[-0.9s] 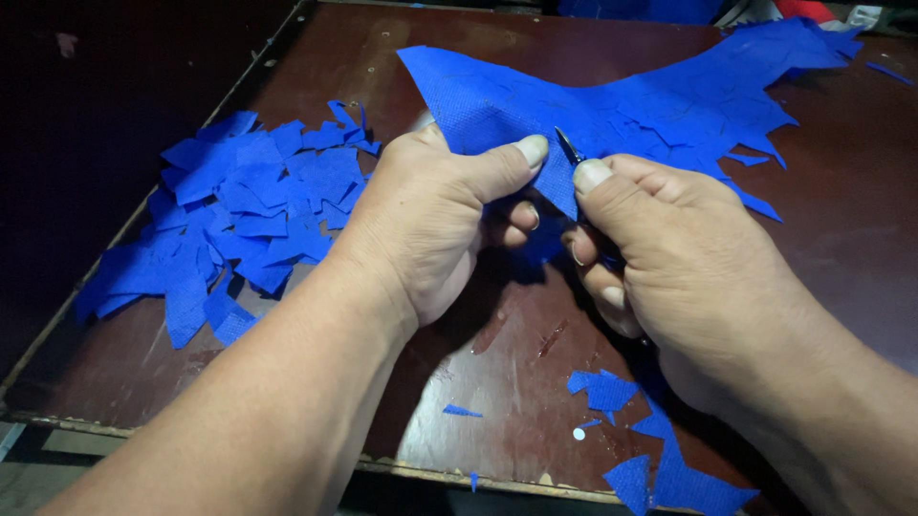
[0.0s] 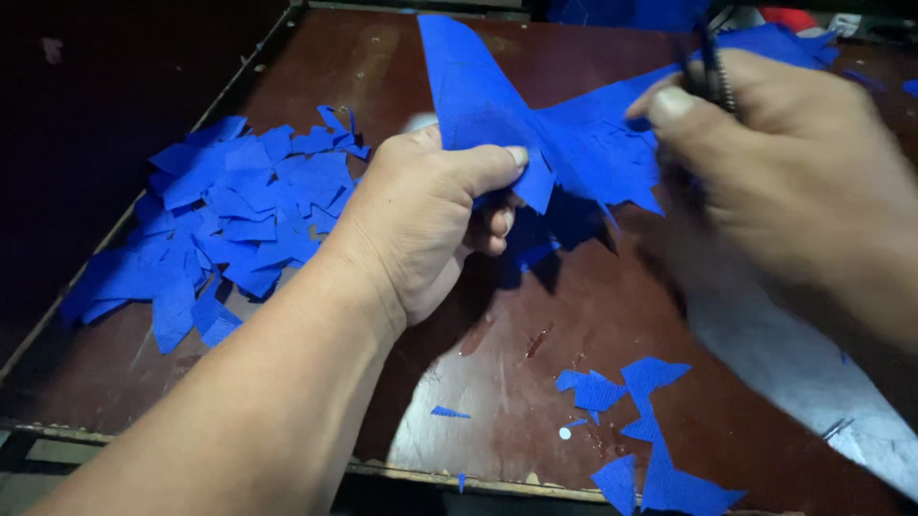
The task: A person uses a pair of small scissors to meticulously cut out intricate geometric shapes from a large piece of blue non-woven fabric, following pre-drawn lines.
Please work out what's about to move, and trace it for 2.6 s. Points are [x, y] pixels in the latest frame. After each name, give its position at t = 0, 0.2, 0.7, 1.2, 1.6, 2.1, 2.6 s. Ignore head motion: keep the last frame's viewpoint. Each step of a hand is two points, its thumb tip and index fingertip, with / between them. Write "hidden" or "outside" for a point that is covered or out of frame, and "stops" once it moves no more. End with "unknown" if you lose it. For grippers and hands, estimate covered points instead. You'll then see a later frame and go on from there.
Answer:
large blue fabric sheet: [588, 136] [616, 118] [680, 160] [602, 166] [648, 116] [656, 134] [656, 137]
small black scissors: [711, 86] [680, 123] [621, 192] [668, 117] [620, 226] [583, 238] [568, 220]
left hand: [524, 162]/[505, 157] [530, 157]/[515, 162] [492, 188]/[508, 172] [511, 175]/[521, 175] [507, 163]/[511, 163] [517, 154]/[511, 157] [514, 142]/[512, 173]
right hand: [665, 98]/[637, 127] [601, 177]/[578, 165] [625, 211]/[621, 181] [659, 126]/[660, 173] [573, 167]/[542, 217] [546, 178]/[535, 229] [549, 163]/[549, 205]

